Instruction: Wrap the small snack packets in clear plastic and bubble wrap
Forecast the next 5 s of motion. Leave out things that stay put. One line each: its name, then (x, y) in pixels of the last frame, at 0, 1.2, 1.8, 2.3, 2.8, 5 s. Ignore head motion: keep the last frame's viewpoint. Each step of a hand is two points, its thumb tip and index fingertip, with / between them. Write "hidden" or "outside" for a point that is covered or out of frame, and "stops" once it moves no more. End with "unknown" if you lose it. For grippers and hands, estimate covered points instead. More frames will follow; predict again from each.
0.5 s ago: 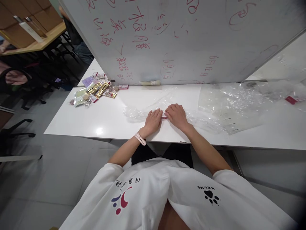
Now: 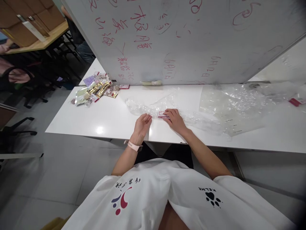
red and white snack packet: (164, 115) (164, 117) (166, 118) (165, 114) (169, 105) hidden
clear plastic film: (164, 111) (169, 109) (170, 110) (167, 108) (168, 105) hidden
left hand: (148, 115)/(148, 116) (162, 120)/(165, 114) (164, 119)/(164, 115) (166, 108)/(162, 106) (166, 107)/(164, 106) (181, 108)/(183, 107)
right hand: (164, 118)/(162, 115) (165, 122)/(162, 113) (168, 121)/(167, 116) (167, 113)/(168, 110) (171, 105)/(171, 108) unknown

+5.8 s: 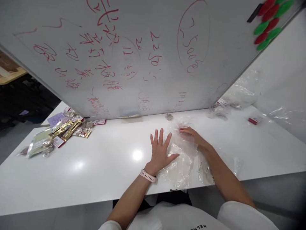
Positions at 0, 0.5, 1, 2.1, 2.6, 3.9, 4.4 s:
bubble wrap sheet: (177, 163) (175, 165) (169, 163) (131, 185) (128, 170) (140, 185) (140, 185)
small clear snack packet with red label: hidden hidden hidden hidden hidden (123, 143) (126, 135)
crumpled clear plastic wrap: (184, 137) (181, 143) (174, 135) (166, 137) (174, 131) stops
long gold snack packet: (71, 130) (71, 130) (71, 130) (71, 130) (71, 130) (113, 138) (115, 134)
gold snack packet with red and white label: (83, 132) (83, 132) (83, 132) (83, 132) hidden (111, 149) hidden
left hand: (179, 154)/(171, 133) (175, 154)/(171, 140) (168, 153)/(163, 135) (130, 169)/(135, 169) (96, 133)/(88, 125) (126, 149)/(129, 143) (128, 137)/(129, 133)
right hand: (181, 136)/(177, 132) (210, 149)/(211, 138) (199, 123)/(197, 118) (154, 156)/(155, 148) (146, 158)/(144, 148) (161, 161)/(157, 154) (151, 168)/(148, 157)

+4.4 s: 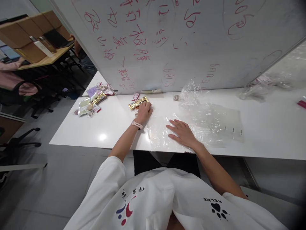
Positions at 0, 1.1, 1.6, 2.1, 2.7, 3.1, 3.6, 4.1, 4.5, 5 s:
bubble wrap sheet: (165, 132) (169, 132) (171, 132) (173, 137) (168, 134) (170, 137) (171, 138) (178, 136) (179, 138) (181, 130)
small clear snack packet with red label: (149, 107) (173, 131) (178, 132) (174, 136) (169, 140) (169, 143) (169, 143) (175, 142) (177, 142) (178, 131)
crumpled clear plastic wrap: (197, 105) (195, 110) (200, 114) (196, 106) stops
left hand: (150, 109)/(151, 106) (170, 138)/(174, 128) (178, 137)/(181, 129) unknown
right hand: (170, 135)/(167, 126) (207, 130)/(210, 134) (218, 129)/(222, 132) (174, 133)/(167, 135) (171, 141)/(169, 138) (178, 164)/(170, 142) (175, 161)/(169, 142) (177, 160)/(171, 143) (185, 150)/(177, 142) (184, 129)/(186, 133)

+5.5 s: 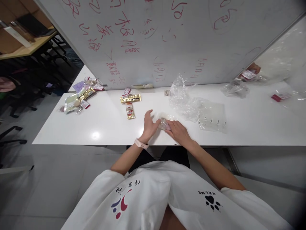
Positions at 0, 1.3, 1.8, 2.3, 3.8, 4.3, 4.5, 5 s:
bubble wrap sheet: (165, 125) (231, 96) (255, 79) (254, 85) stops
small clear snack packet with red label: (165, 125) (235, 95) hidden hidden hidden hidden hidden hidden
clear plastic film: hidden hidden hidden hidden (133, 136) (153, 130) (155, 120) (155, 131)
crumpled clear plastic wrap: (185, 100) (185, 100) (185, 100) (185, 100) (205, 108) (208, 108) stops
left hand: (161, 120)/(155, 111) (174, 113)/(173, 105) (175, 114)/(176, 107) (174, 113)/(175, 108) (127, 138)/(121, 142) (127, 119)/(127, 117) (120, 118)/(118, 117) (122, 127)/(110, 121)
right hand: (166, 130)/(166, 121) (236, 97)/(238, 95) (258, 75)/(254, 79) unknown

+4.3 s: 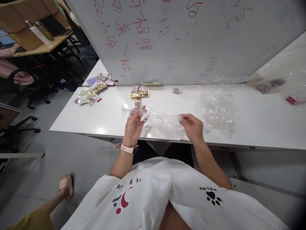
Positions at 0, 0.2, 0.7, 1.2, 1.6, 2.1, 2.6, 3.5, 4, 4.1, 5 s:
clear plastic film: (162, 121) (164, 112) (162, 124) (162, 125) (166, 123) (167, 122) stops
long gold snack packet: (140, 95) (140, 95) (140, 95) (140, 95) (140, 95) (140, 95) (140, 95) (138, 93) (175, 126) (178, 127) (172, 126)
gold snack packet with red and white label: (138, 103) (138, 103) (138, 103) (138, 103) (138, 103) (138, 103) (138, 107) (129, 99) (166, 120) (176, 125) (171, 124)
left hand: (139, 109)/(138, 107) (130, 109)/(129, 108) (132, 117)/(122, 111) (160, 148)/(163, 142) (172, 128)/(172, 117) (179, 121)/(181, 115) (140, 103)/(135, 97) (138, 97)/(136, 94) (179, 132)/(180, 124) (178, 132)/(178, 122) (152, 143)/(157, 138)
right hand: (179, 117)/(178, 115) (200, 115)/(200, 116) (197, 140)/(194, 136) (174, 109)/(174, 111) (183, 92)/(181, 92) (173, 91)/(173, 88) (164, 119)/(161, 115) (167, 94)/(169, 88) (191, 128)/(188, 121) (188, 131)/(185, 123) (180, 141)/(177, 135)

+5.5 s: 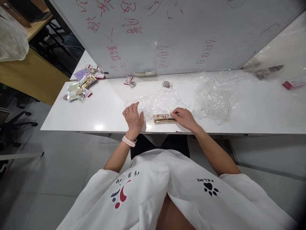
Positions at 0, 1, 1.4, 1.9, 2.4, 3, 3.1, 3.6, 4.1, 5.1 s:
clear plastic film: (160, 109) (159, 105) (157, 107) (159, 107) (158, 106) (170, 105) (169, 106) (163, 104) (163, 105) outside
long gold snack packet: (165, 118) (166, 111) (163, 111) (162, 108) (157, 108) (168, 106) (168, 107) (163, 107) (163, 106) outside
left hand: (144, 113)/(143, 106) (161, 109)/(160, 107) (160, 113)/(160, 111) (161, 111)/(164, 105) (145, 101)/(147, 100) (164, 108)/(165, 104) (164, 108)/(166, 104) (159, 112)/(164, 105) (160, 101)/(159, 99) (155, 98)/(156, 96)
right hand: (172, 114)/(173, 117) (169, 108)/(168, 107) (167, 112)/(165, 110) (162, 108)/(160, 103) (163, 110)/(159, 105) (183, 109)/(185, 107) (181, 104)/(180, 103) (165, 113)/(163, 106) (166, 103)/(165, 100) outside

